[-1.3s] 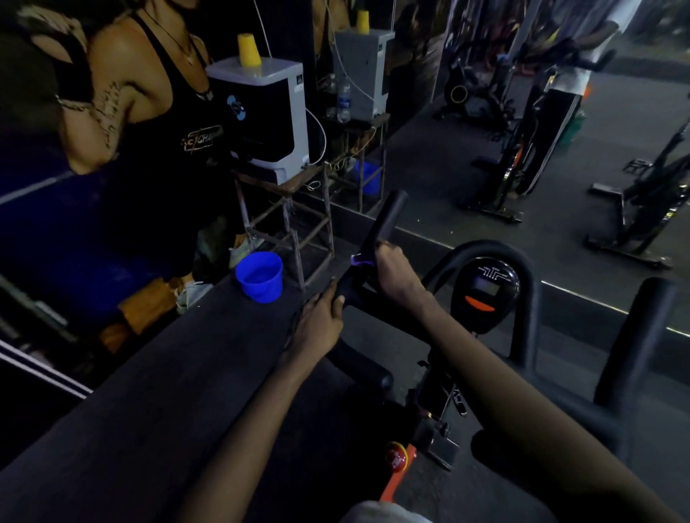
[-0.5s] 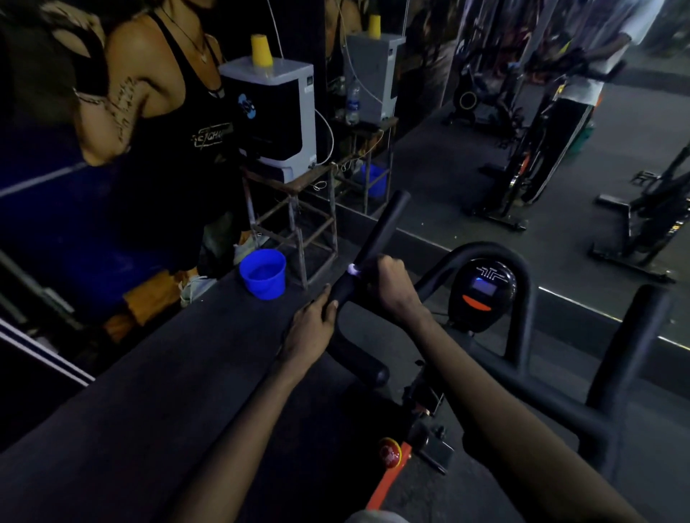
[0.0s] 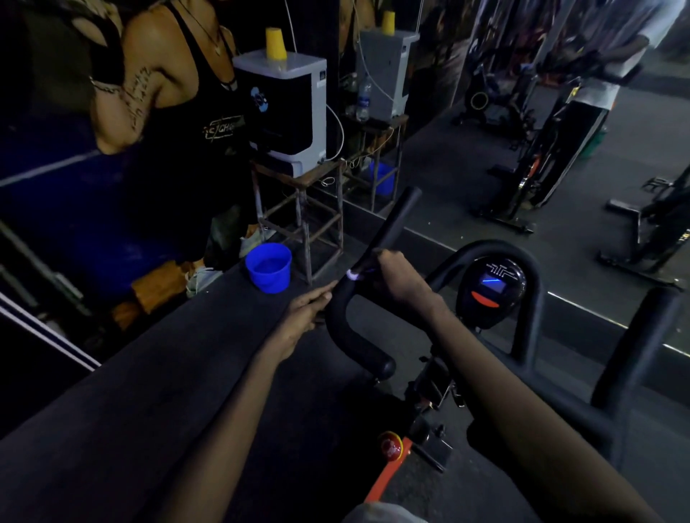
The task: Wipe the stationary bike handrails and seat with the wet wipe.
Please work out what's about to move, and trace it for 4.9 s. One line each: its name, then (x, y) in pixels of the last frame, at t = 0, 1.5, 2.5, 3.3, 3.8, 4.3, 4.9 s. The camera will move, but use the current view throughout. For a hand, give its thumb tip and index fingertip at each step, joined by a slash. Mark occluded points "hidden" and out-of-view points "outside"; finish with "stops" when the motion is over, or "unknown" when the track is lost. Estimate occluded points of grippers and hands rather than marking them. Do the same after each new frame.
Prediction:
white wet wipe: (353, 275) (341, 344) (371, 360) (395, 361) (423, 366) (422, 389) (433, 371)
left hand: (331, 298)/(339, 285) (336, 292)/(343, 279) (348, 318)/(348, 302) (363, 351)/(371, 335) (371, 348)/(376, 339) (405, 367)/(400, 356) (402, 350)/(397, 342)
right hand: (352, 280)/(360, 276) (340, 342)/(339, 343) (377, 365)/(373, 359) (404, 364)/(403, 374) (433, 371)/(434, 372) (424, 391)/(433, 386) (443, 380)/(449, 374)

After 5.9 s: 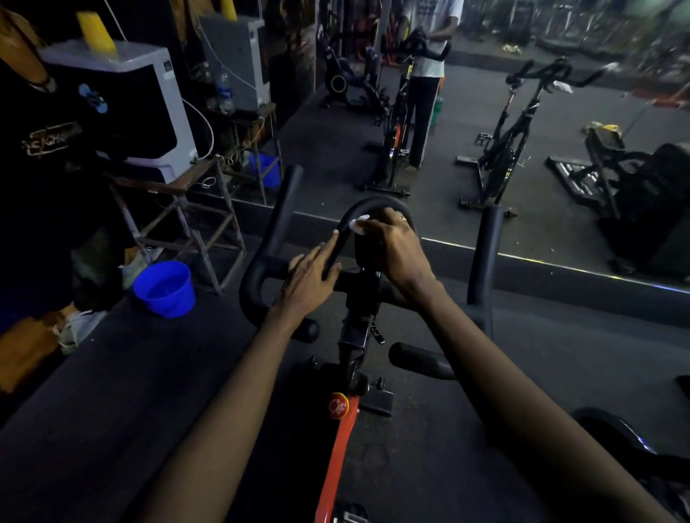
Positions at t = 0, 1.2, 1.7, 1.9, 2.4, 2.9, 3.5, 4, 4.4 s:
white wet wipe: (358, 224) (371, 260) (366, 255) (368, 250) (347, 236) (284, 335) outside outside outside
left hand: (337, 264)/(334, 231) (342, 268)/(348, 235) (340, 270)/(338, 236) (337, 269)/(337, 237) (276, 293)/(275, 267) (150, 513)/(121, 466) outside outside outside
right hand: (365, 239)/(359, 221) (373, 277)/(373, 260) (372, 277)/(368, 252) (374, 273)/(374, 247) (362, 243)/(352, 237) (296, 335)/(283, 330) outside outside outside

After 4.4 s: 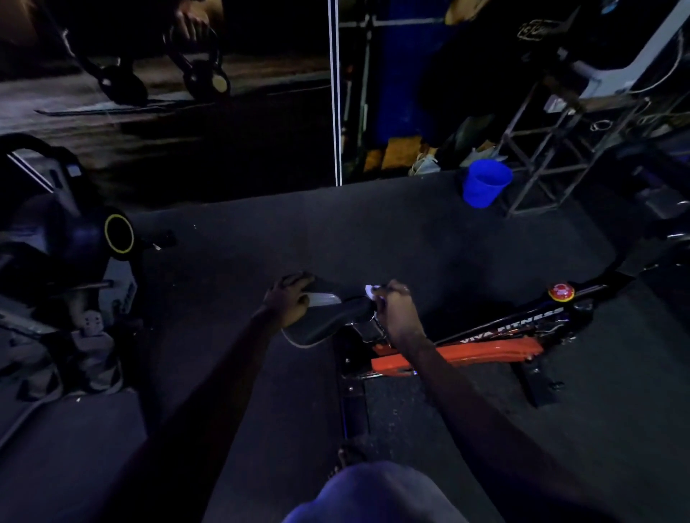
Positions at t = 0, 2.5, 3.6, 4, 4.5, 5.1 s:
white wet wipe: (371, 291) (317, 310) hidden hidden hidden hidden
left hand: (305, 298)/(310, 275) (286, 288)/(295, 274) (281, 284)/(293, 275) (273, 275)/(284, 270) (279, 280)/(291, 275) (289, 280)/(304, 271)
right hand: (369, 302)/(367, 296) (308, 317)/(315, 310) (277, 308)/(281, 308) (287, 286)/(298, 286) (295, 283)/(304, 287) (346, 299)/(348, 298)

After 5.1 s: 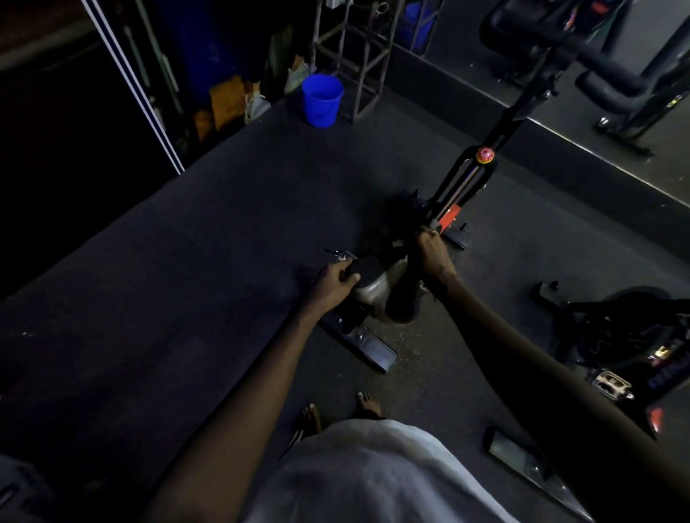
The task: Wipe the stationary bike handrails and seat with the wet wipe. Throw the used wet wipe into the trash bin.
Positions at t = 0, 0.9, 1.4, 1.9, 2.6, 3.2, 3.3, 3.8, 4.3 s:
white wet wipe: hidden (441, 224) (435, 230) (429, 236) (295, 403) outside outside outside outside
left hand: (357, 277)/(354, 261) (377, 271)/(372, 253) (378, 271)/(362, 257) (353, 297)/(343, 280) outside outside outside unknown
right hand: (419, 254)/(417, 253) (442, 225)/(443, 246) unknown

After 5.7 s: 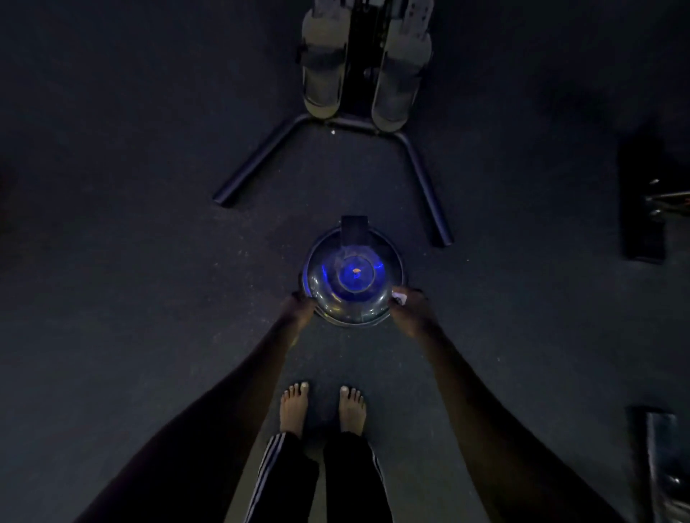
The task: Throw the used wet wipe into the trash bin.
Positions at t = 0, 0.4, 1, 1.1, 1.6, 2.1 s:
white wet wipe: (399, 297) (393, 313) (411, 297) (411, 297) (380, 288) hidden
black trash bin lid: (353, 275) (354, 268) (357, 255) (360, 231) (365, 199) (356, 249)
right hand: (388, 306)/(387, 309) (387, 317)/(386, 313) (404, 295)/(401, 290) (406, 296)/(401, 288) (381, 290)/(394, 275) (427, 282)/(430, 268)

